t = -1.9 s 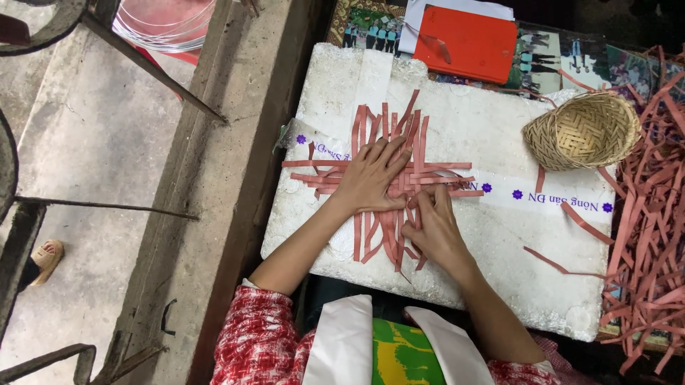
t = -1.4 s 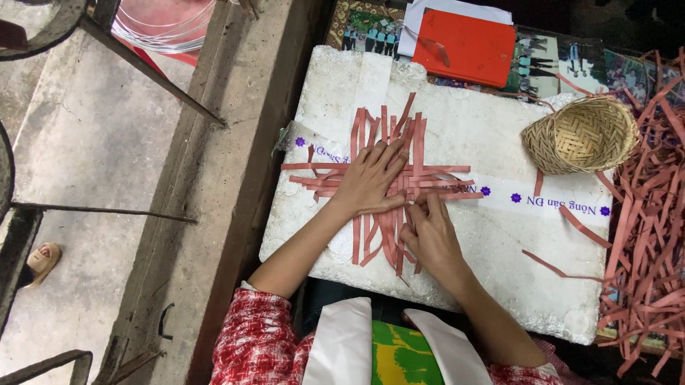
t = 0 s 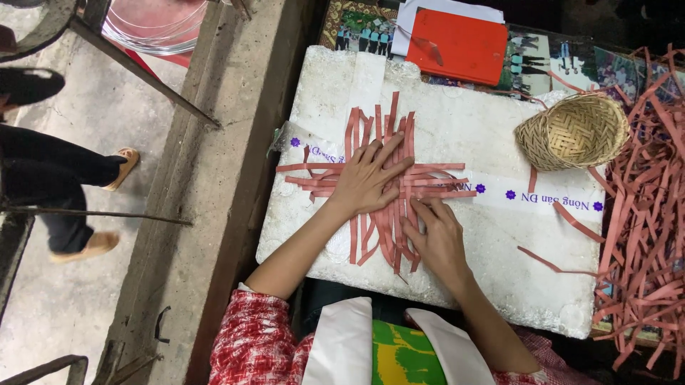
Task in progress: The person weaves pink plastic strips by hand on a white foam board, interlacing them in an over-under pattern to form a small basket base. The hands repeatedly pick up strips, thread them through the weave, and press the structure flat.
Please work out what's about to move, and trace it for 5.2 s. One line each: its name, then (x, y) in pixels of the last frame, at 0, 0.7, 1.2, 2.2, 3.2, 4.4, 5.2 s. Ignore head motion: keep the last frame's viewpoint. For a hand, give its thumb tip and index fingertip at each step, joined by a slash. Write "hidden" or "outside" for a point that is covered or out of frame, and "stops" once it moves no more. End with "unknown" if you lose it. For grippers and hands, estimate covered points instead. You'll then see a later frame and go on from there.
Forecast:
pink plastic strip: (410, 188) (411, 190) (413, 188) (412, 186) (418, 187) (472, 197) (517, 213)
left hand: (396, 185)/(412, 160) (395, 184)/(412, 156) (388, 177)/(405, 148) (389, 179)/(394, 158) stops
right hand: (402, 220)/(411, 202) (402, 219)/(411, 201) (401, 219)/(413, 200) (418, 208)/(417, 219) (425, 211)/(422, 221) (475, 219)/(471, 228) (416, 214)/(426, 222)

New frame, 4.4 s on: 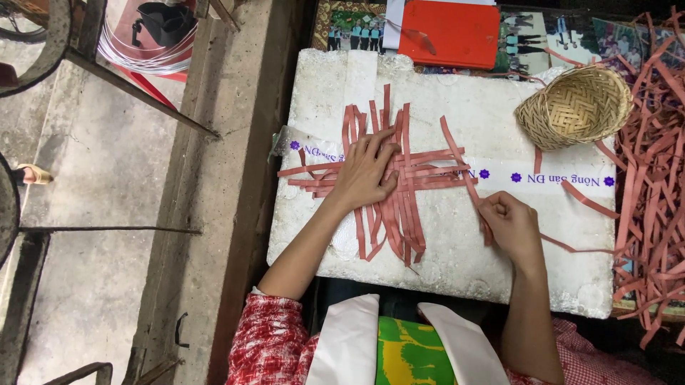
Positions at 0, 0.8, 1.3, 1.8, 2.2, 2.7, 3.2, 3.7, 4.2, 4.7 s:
pink plastic strip: (469, 182) (512, 194) stops
pink plastic strip: (409, 178) (409, 178) (427, 182) (490, 187) (534, 161) (498, 152) (496, 151) (491, 137) (461, 128) (432, 146)
right hand: (483, 205)/(480, 215) (423, 206)/(433, 213) (439, 203)/(447, 212) (511, 210)/(509, 212) (524, 197)/(522, 195) (491, 183)/(485, 179) (490, 178)/(487, 179) (482, 162)/(483, 161) (451, 161)/(457, 150) (450, 163)/(445, 160)

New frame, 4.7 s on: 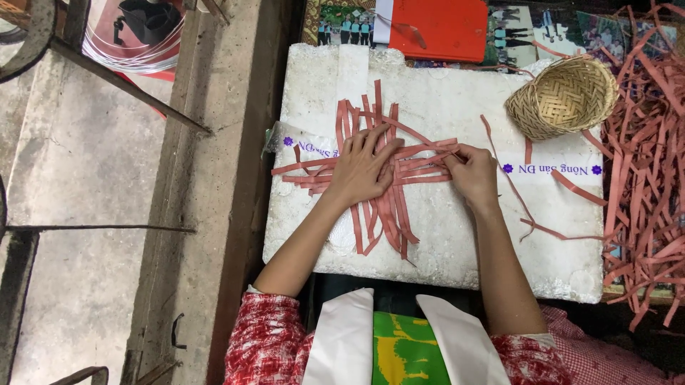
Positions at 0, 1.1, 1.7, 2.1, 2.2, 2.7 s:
pink plastic strip: (425, 140) (432, 151) (427, 162) (411, 176) (411, 176) (405, 176)
right hand: (443, 157)/(438, 153) (462, 180)/(479, 133) (464, 191)/(491, 145) (428, 209)/(458, 179) (428, 206)/(453, 188) (410, 210)/(413, 190)

